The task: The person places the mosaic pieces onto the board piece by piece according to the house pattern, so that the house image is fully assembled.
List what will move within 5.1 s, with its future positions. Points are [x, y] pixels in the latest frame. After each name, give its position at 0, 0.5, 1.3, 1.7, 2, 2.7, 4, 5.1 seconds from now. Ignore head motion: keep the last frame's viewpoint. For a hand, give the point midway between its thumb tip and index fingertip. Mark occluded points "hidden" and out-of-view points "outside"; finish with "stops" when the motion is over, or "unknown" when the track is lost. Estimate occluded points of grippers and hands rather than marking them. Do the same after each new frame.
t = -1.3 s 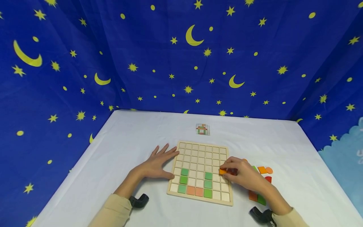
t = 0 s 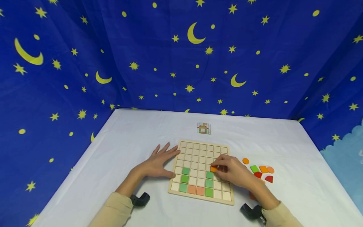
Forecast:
right hand: [211, 170] [209, 169] [208, 169] [207, 168] [207, 168] [208, 168] [230, 173] [236, 174]

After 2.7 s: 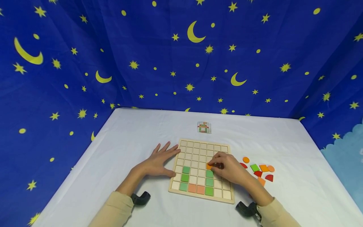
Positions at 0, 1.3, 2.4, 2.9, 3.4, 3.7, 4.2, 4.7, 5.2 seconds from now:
red quarter-circle tile: hidden [236, 172] [238, 173] [238, 174] [236, 170] [230, 169] [222, 167] [217, 167] [217, 167]
right hand: [209, 167] [231, 172] [236, 173] [234, 176] [232, 171] [226, 170] [218, 167] [213, 167] [213, 168]

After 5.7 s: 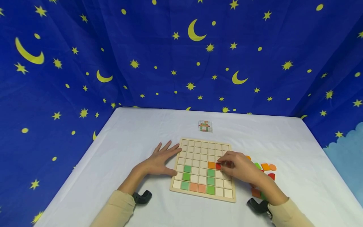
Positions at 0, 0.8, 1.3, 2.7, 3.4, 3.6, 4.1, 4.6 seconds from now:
salmon square tile: hidden hidden [254, 184] [240, 176] [230, 170] [227, 169] [218, 165] [211, 165]
right hand: [218, 166] [243, 179] [252, 184] [238, 177] [228, 170] [224, 169] [216, 166] [209, 164]

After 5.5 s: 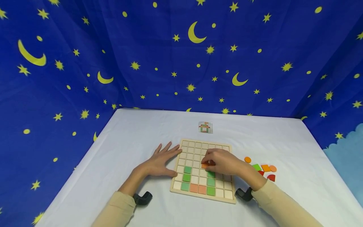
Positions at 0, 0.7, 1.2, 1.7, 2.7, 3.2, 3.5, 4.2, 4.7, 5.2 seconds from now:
salmon square tile: [256, 194] [256, 194] [256, 194] [256, 194] [256, 194] [256, 194] [256, 194] [255, 191] [250, 186] [243, 175]
right hand: [202, 167] [202, 167] [210, 167] [223, 166] [243, 182] [250, 190] [252, 194] [252, 193] [247, 188] [240, 176]

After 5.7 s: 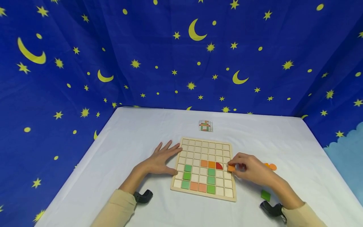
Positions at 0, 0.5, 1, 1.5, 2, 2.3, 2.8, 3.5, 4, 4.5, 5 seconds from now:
salmon square tile: [231, 168] [224, 166] [218, 164] [209, 160] [201, 161] [199, 161] [196, 162] stops
right hand: [230, 169] [221, 167] [215, 165] [206, 161] [199, 161] [196, 162] [193, 164] [200, 157] [211, 156] [224, 157] [239, 159]

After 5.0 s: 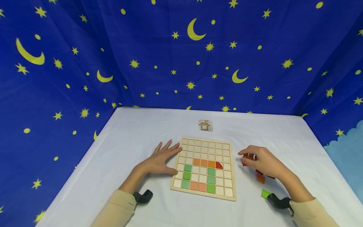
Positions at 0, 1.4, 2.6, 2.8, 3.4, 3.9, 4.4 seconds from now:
orange square tile: hidden [266, 165] [249, 161] [246, 161] [236, 160] [230, 158] [224, 157]
right hand: [239, 158] [263, 165] [246, 161] [244, 161] [234, 160] [228, 159] [221, 157]

